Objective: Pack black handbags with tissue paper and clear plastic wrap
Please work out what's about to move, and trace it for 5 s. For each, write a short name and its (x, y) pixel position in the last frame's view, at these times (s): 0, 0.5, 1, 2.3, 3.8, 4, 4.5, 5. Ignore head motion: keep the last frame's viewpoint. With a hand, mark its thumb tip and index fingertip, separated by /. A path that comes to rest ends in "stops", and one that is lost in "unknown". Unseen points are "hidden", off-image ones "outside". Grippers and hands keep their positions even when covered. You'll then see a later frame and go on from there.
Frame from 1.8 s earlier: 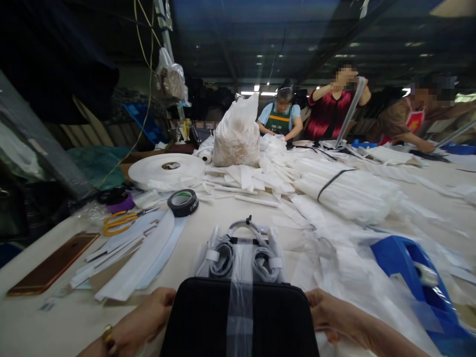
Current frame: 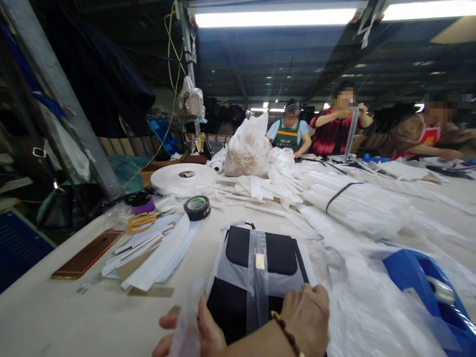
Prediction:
black handbag: (257, 286) (263, 295) (262, 283) (257, 275) (257, 290) (263, 291) (256, 295) (260, 301)
translucent plastic wrap strip: (190, 315) (192, 282) (197, 284) (212, 275) (215, 293) (239, 294) (248, 297) (265, 293)
left hand: (318, 322)/(321, 302) (228, 261)/(239, 247) (227, 268)/(240, 251) (207, 272)/(214, 260) (210, 276)/(219, 283) (223, 279)/(232, 287) (233, 286)/(241, 294) (253, 304)/(248, 284)
right hand: (208, 294)/(156, 323) (278, 255)/(271, 259) (266, 239)/(258, 235) (249, 278)/(247, 253) (247, 278)/(248, 253) (250, 276)/(248, 253) (252, 273)/(246, 273) (281, 296)/(283, 290)

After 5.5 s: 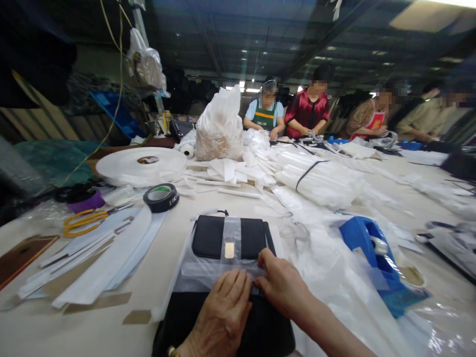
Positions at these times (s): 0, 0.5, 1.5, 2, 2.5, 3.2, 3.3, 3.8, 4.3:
black handbag: (227, 286) (227, 276) (236, 265) (236, 264) (235, 269) (229, 281) (228, 283) (225, 282) (223, 278)
translucent plastic wrap strip: (227, 275) (229, 274) (244, 271) (243, 270) (237, 270) (248, 276) (244, 275) (233, 274) (225, 279)
right hand: (264, 279)/(258, 269) (302, 290)/(299, 291) (300, 289)/(291, 285) (300, 279)/(300, 287) (287, 273)/(286, 297) (277, 281)/(265, 273) (276, 304)/(264, 283) (259, 280)/(266, 291) (229, 270)/(239, 283)

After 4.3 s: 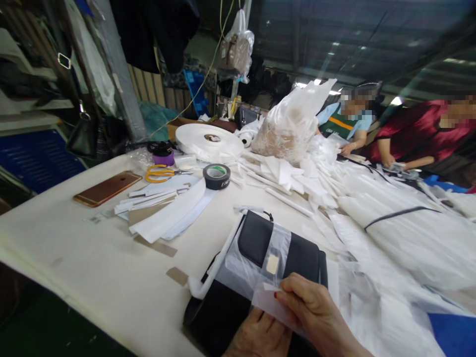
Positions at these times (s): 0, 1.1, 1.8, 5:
translucent plastic wrap strip: (264, 293) (257, 283) (256, 277) (260, 288)
left hand: (298, 345)/(292, 318) (298, 349)/(293, 316) (271, 339)/(276, 314) (273, 339)/(266, 300)
right hand: (277, 290)/(284, 311) (259, 277)/(269, 296) (258, 277)/(266, 293) unknown

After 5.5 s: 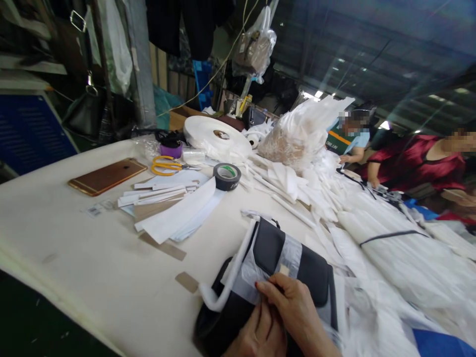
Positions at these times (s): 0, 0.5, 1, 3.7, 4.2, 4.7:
black handbag: (269, 293) (272, 301) (275, 312) (271, 305) (271, 300) (272, 311)
translucent plastic wrap strip: (269, 293) (273, 296) (278, 303) (274, 300) (273, 298) (276, 296)
left hand: (288, 342)/(285, 313) outside/(284, 317) outside/(285, 320) outside/(286, 318) outside/(293, 319) outside/(281, 318)
right hand: (258, 281)/(265, 300) (266, 288)/(265, 295) (267, 287)/(275, 279) unknown

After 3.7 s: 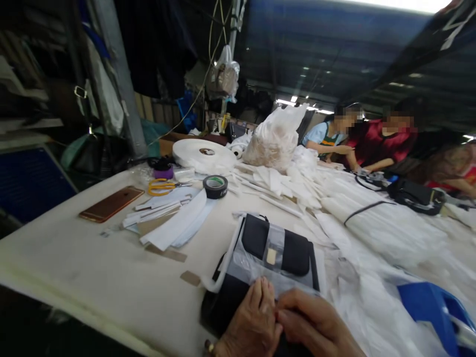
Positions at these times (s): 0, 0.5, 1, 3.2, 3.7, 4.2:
black handbag: (264, 283) (263, 277) (265, 286) (285, 280) (273, 272) (273, 282)
translucent plastic wrap strip: (266, 278) (265, 275) (267, 274) (285, 285) (272, 279) (274, 283)

